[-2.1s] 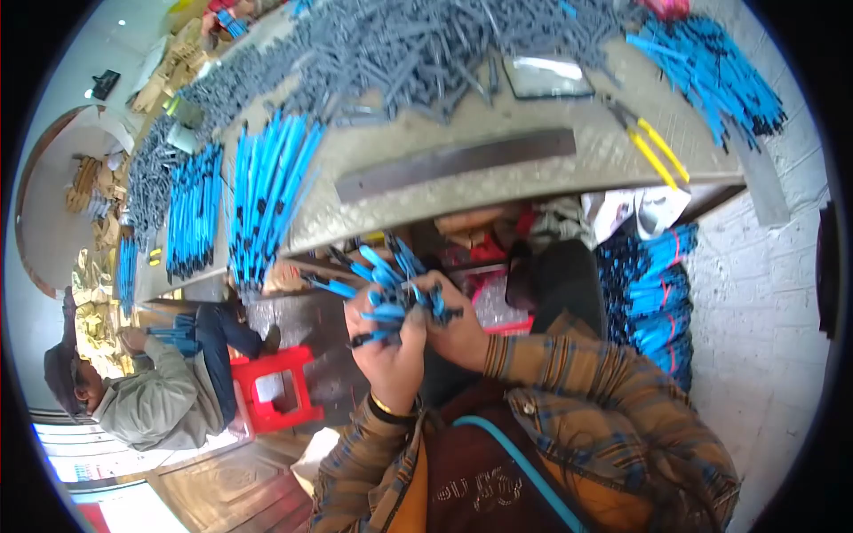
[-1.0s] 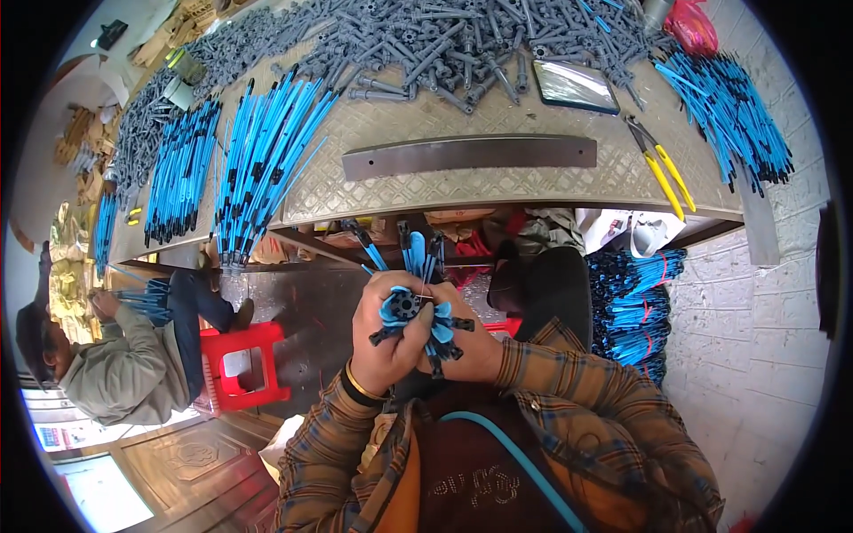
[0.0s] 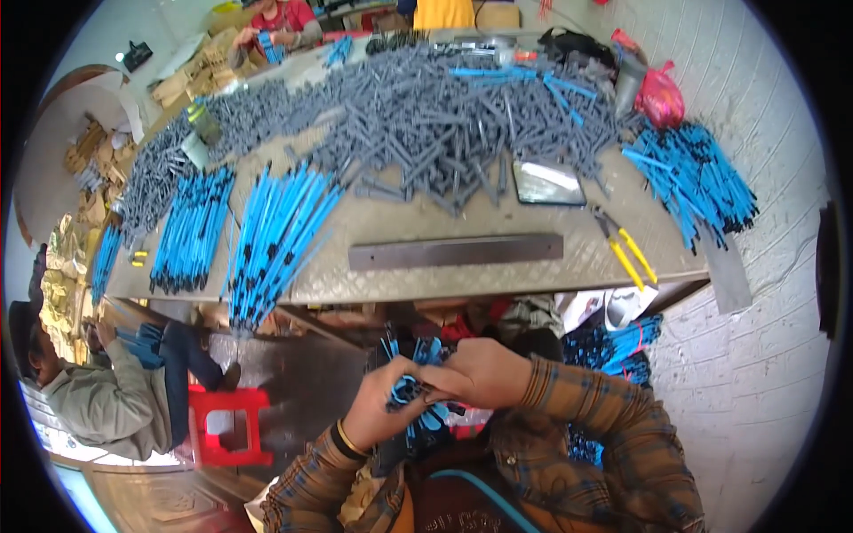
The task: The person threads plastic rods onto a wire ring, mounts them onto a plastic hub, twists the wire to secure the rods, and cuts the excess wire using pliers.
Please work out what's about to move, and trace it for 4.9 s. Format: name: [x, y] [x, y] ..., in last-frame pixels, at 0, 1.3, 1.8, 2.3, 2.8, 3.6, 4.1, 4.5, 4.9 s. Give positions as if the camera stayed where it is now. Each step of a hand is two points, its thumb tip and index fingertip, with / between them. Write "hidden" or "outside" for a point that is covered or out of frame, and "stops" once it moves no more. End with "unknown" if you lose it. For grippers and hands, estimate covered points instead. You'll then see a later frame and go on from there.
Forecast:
blue rod assembly on a plastic hub: [416, 386] [412, 390] [406, 391] [401, 401] [396, 394] [404, 394] [404, 400] [399, 409] [403, 389]
yellow-handled pliers: [620, 244] [483, 368] [479, 403] [480, 411] [470, 405] [477, 405] [478, 405] [472, 422] [478, 392]
left hand: [425, 395]/[418, 376] [450, 415]/[450, 371] [440, 420]/[437, 376] [437, 420]/[439, 381] [433, 419]/[434, 380] [437, 421]/[446, 378] [438, 425]/[449, 384] [428, 433]/[445, 397] [438, 414]/[438, 381]
right hand: [439, 395]/[424, 376] [518, 379]/[505, 361] [516, 395]/[494, 368] [519, 430]/[482, 422] [517, 440]/[484, 415] [505, 414]/[497, 427] [508, 413]/[498, 424] [493, 430]/[487, 442] [502, 413]/[505, 396]

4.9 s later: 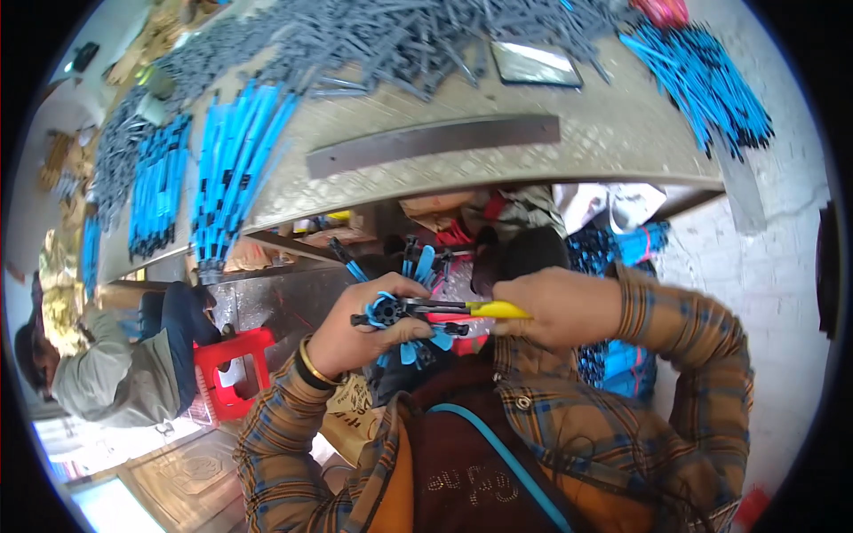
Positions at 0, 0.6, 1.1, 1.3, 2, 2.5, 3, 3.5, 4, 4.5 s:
blue rod assembly on a plastic hub: [395, 310] [139, 178] [203, 182] [203, 182] hidden hidden hidden hidden hidden hidden
yellow-handled pliers: [472, 309] [637, 130] [644, 138] [629, 133] [635, 135] [647, 143] stops
bunch of blue rods with black tips: hidden hidden hidden hidden hidden hidden [551, 69] [564, 178] [578, 143] [498, 252]
left hand: [428, 339]/[426, 299] [138, 76]/[135, 74] [185, 98]/[176, 95] [155, 131]/[143, 125] [181, 204]/[178, 172] [231, 213]/[200, 152] [392, 106]/[381, 56] [478, 98]/[476, 88] [485, 81]/[344, 3] [475, 218]/[468, 199]
right hand: [502, 333]/[505, 313] [648, 162]/[654, 150] [650, 176]/[661, 168] [639, 167]/[648, 158] [637, 168]/[644, 158] [683, 126]/[689, 130] [620, 167]/[628, 166] [611, 265]/[593, 246] [632, 235]/[633, 191] [717, 112]/[717, 104]

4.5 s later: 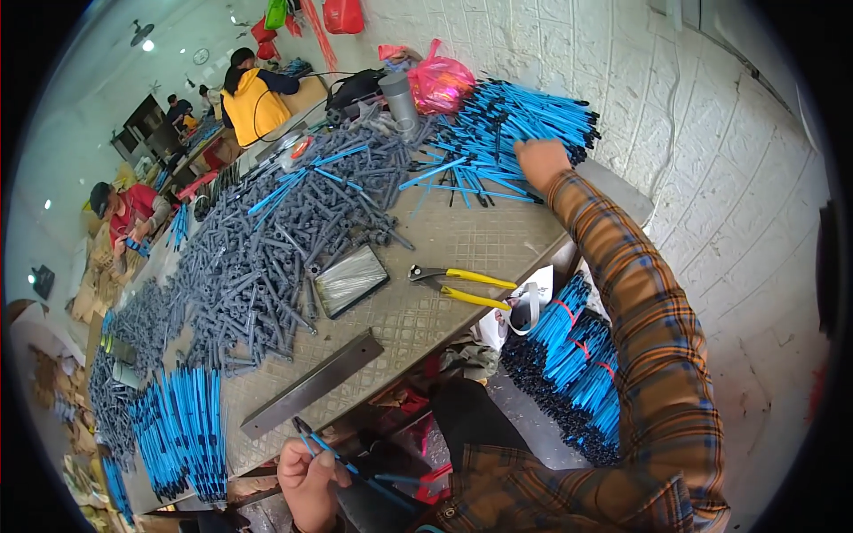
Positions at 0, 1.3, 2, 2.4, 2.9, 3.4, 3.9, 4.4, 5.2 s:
bunch of blue rods with black tips: [349, 466] [318, 446] [347, 480] [326, 433] [317, 414] [316, 465] [319, 451] [294, 419] [313, 462]
left hand: [321, 456]/[314, 445] [268, 417]/[278, 396] [299, 477]/[315, 460] [301, 406]/[303, 383] [275, 389]/[273, 392] [297, 455]/[310, 440] [303, 444]/[313, 416] [262, 398]/[257, 381] [259, 461]/[257, 439]
right hand: [527, 156]/[524, 147] [444, 279]/[433, 256] [513, 176]/[525, 183] [436, 247]/[446, 245] [432, 387]/[419, 369] [455, 207]/[465, 196] [423, 170]/[430, 177] [368, 324]/[392, 318] [515, 202]/[526, 189]

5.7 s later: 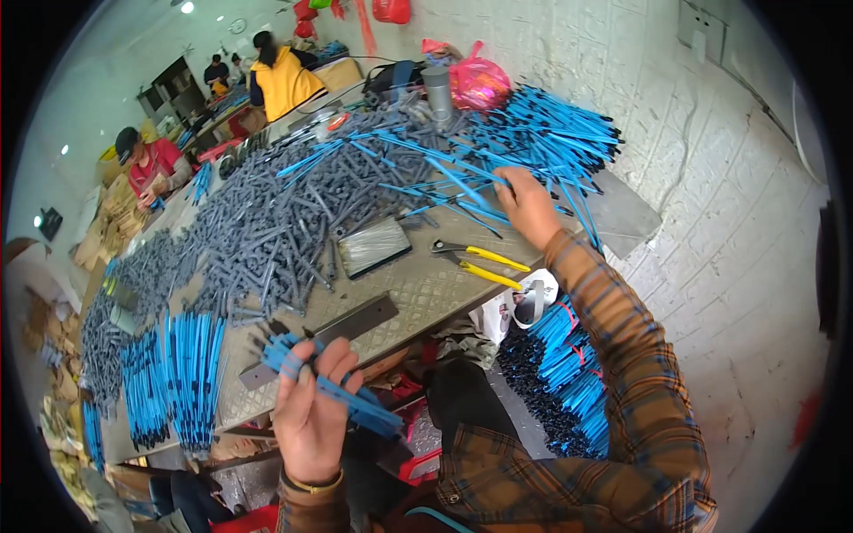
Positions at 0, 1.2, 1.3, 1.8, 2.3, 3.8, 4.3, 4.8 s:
bunch of blue rods with black tips: [331, 384] [385, 394] [383, 404] [367, 403] [339, 424] [350, 412] [349, 407] [321, 415]
left hand: [301, 372]/[311, 343] [325, 377]/[342, 372] [328, 388]/[345, 380] [337, 403]/[295, 376] [318, 448]/[317, 406] [326, 406]/[326, 397] [349, 410]/[333, 400] [304, 402]/[295, 396]
right hand: [501, 188]/[501, 175] [524, 367]/[532, 349] [548, 361]/[563, 348] [538, 376]/[541, 371] [558, 380]/[557, 376] [424, 439]/[424, 441] [413, 447]/[400, 434] [410, 477]/[396, 440]

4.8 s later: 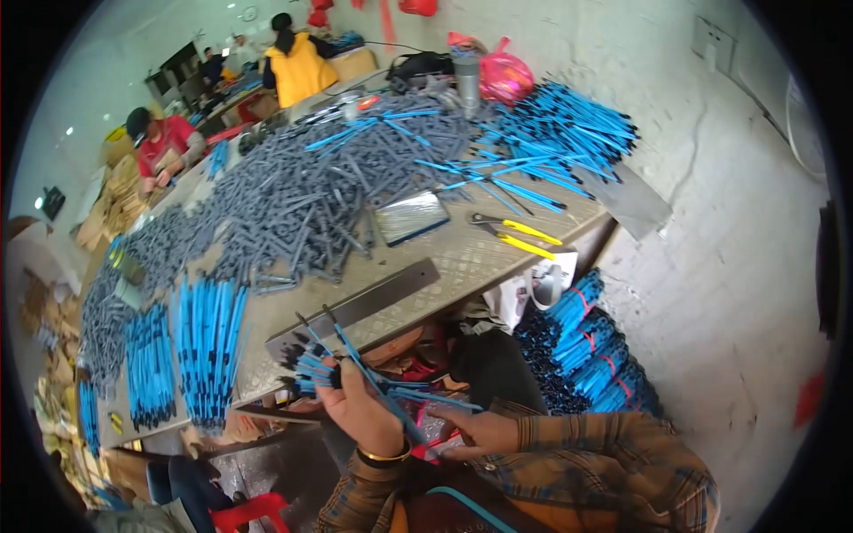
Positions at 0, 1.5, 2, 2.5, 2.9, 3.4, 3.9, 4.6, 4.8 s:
bunch of blue rods with black tips: [363, 380] [376, 416] [375, 397] [347, 370] [340, 369] [334, 378] [302, 418] [319, 479] [330, 477]
left hand: [350, 362]/[340, 356] [382, 419]/[393, 402] [381, 398]/[387, 376] [335, 367]/[334, 345] [337, 365]/[333, 349] [324, 372]/[324, 368] [316, 438]/[321, 427] [338, 442]/[342, 431] [359, 431]/[363, 418]
right hand: [448, 447]/[434, 409] [546, 121]/[552, 123] [566, 111]/[565, 114] [510, 314]/[486, 331] [443, 367]/[433, 382] [442, 397]/[432, 363] [361, 424]/[323, 374] [379, 465]/[323, 408] [399, 451]/[355, 399]

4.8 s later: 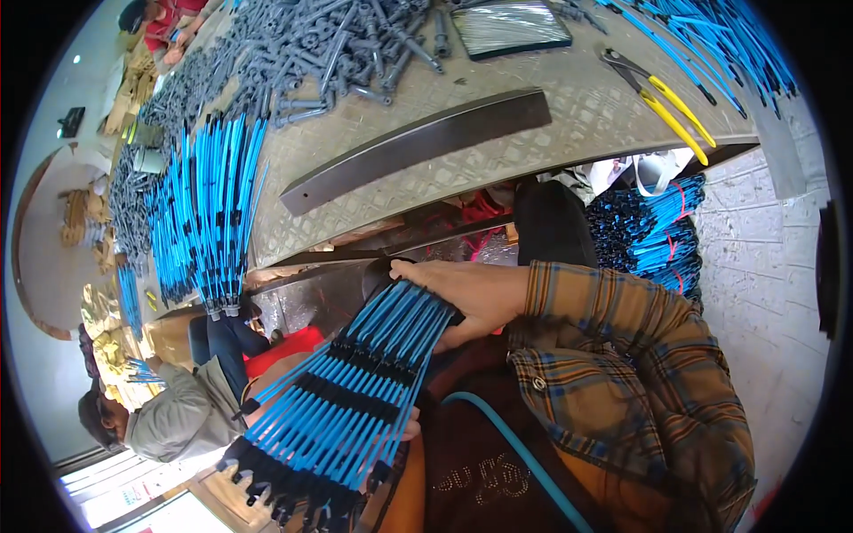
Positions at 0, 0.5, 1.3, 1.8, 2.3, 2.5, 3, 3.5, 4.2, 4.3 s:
bunch of blue rods with black tips: [346, 397] [348, 388] [367, 235] [359, 219] [359, 211] [359, 210] [359, 207] [369, 209] [373, 219] [372, 218]
thin metal wire: hidden hidden hidden hidden [401, 121] [346, 186] [338, 193] [350, 206] [340, 226] [339, 225]
left hand: [389, 347]/[398, 326] [381, 340]/[387, 313] [393, 278]/[402, 245] [389, 244]/[395, 215] [388, 226]/[392, 198] [386, 229]/[393, 200] [386, 231]/[392, 206] [398, 234]/[403, 209] [408, 242]/[417, 215] [409, 243]/[418, 217]
right hand: [440, 355]/[395, 273] [430, 355]/[370, 315] [510, 33]/[514, 25] [502, 24]/[510, 21] [424, 89]/[417, 78] [394, 186]/[364, 174] [392, 190]/[357, 178] [388, 205]/[376, 192] [382, 217]/[386, 206] [381, 218]/[385, 206]

